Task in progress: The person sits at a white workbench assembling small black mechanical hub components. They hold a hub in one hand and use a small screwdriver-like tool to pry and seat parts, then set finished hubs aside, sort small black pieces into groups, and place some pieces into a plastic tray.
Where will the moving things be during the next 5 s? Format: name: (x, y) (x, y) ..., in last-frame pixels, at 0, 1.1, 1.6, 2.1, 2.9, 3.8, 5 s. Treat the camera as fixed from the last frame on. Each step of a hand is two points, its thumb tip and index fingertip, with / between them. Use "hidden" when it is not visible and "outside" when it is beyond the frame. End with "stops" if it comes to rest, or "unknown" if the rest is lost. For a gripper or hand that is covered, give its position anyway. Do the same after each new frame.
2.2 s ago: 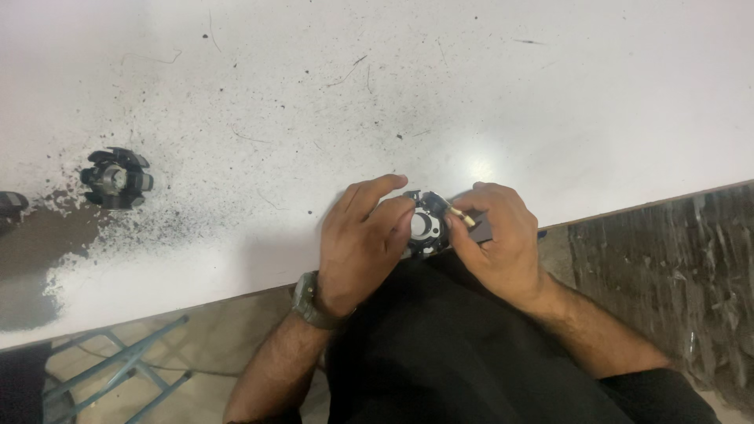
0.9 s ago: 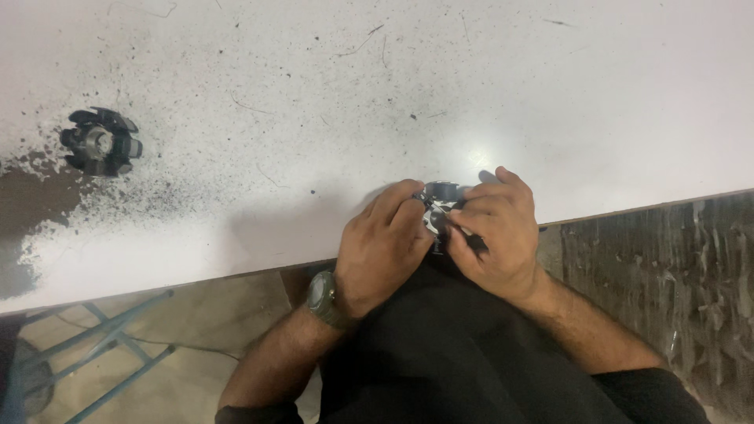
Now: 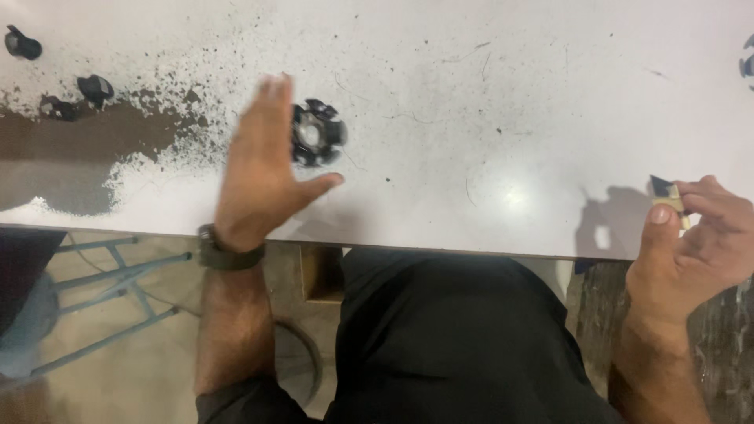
black round hub with silver center: (313, 132) (491, 222) (490, 224) (491, 226) (487, 225) hidden (744, 88)
small yellowish bladed hand tool: (668, 200) (527, 230) (527, 228) (518, 247) (504, 243) hidden (632, 209)
small black bobbin piece: (57, 108) (57, 108) (57, 108) (57, 108) (57, 108) (57, 108) (447, 178)
small black bobbin piece: (22, 45) hidden hidden hidden hidden hidden (437, 153)
left hand: (340, 170)/(274, 75) (472, 211)/(476, 201) (474, 220)/(478, 211) (471, 215)/(474, 203) (466, 224)/(470, 209) (50, 98)/outside (434, 188)/(414, 154)
right hand: (660, 208)/(685, 200) (514, 226)/(527, 216) (514, 223)/(525, 214) (499, 237)/(512, 231) (495, 240)/(505, 230) (637, 202)/(651, 188) (630, 215)/(658, 208)

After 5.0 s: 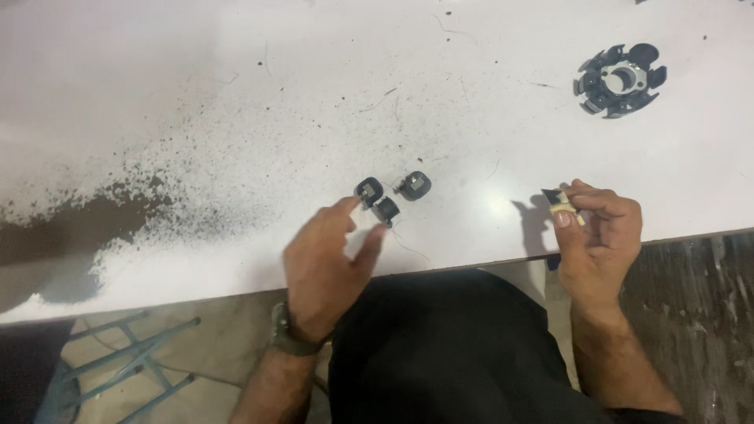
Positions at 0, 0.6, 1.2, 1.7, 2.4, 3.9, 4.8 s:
small yellowish bladed hand tool: (562, 205) (442, 221) (458, 224) (454, 271) (459, 278) (458, 230) (465, 250)
small black bobbin piece: (385, 210) (423, 245) (441, 243) stops
left hand: (377, 221)/(353, 194) (414, 222)/(411, 223) (427, 258)/(432, 240) (425, 261)/(422, 254) (432, 259)/(428, 255) (418, 252)/(416, 245) (425, 256)/(415, 255)
right hand: (562, 211)/(583, 200) (433, 261)/(434, 232) (443, 261)/(450, 234) (452, 271)/(454, 263) (451, 274)/(454, 269) (441, 264)/(447, 238) (454, 268)/(457, 251)

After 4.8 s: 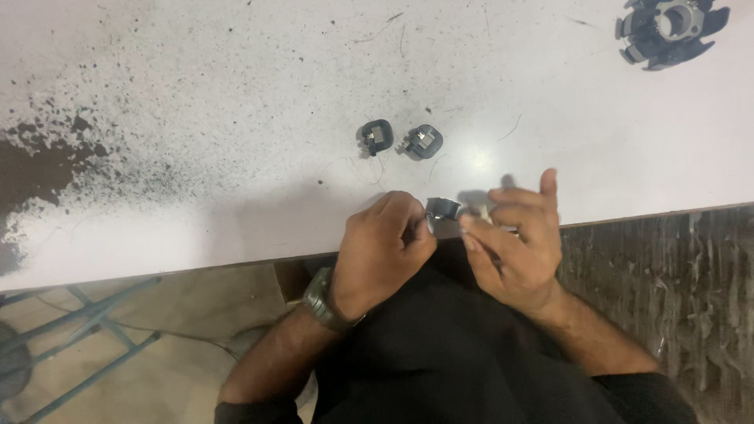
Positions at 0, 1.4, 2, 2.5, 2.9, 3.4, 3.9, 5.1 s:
small yellowish bladed hand tool: (471, 217) (475, 190) (469, 245) (465, 247) (456, 240) (462, 214) (468, 188) (463, 191)
small black bobbin piece: (442, 210) (527, 139) stops
small black bobbin piece: (423, 141) (451, 209) (447, 211) (448, 211) (445, 208) stops
left hand: (425, 223)/(415, 222) (438, 230)/(442, 214) (432, 232)/(432, 228) (437, 224)/(436, 222) (431, 226)/(431, 222) (424, 229)/(421, 223) (436, 206)/(432, 198) (431, 216)/(429, 210)
right hand: (456, 236)/(463, 218) (453, 226)/(464, 200) (459, 241)/(464, 235) (456, 243)/(460, 238) (455, 245)/(457, 242) (455, 238)/(448, 235) (444, 223)/(457, 199) (447, 229)/(455, 202)

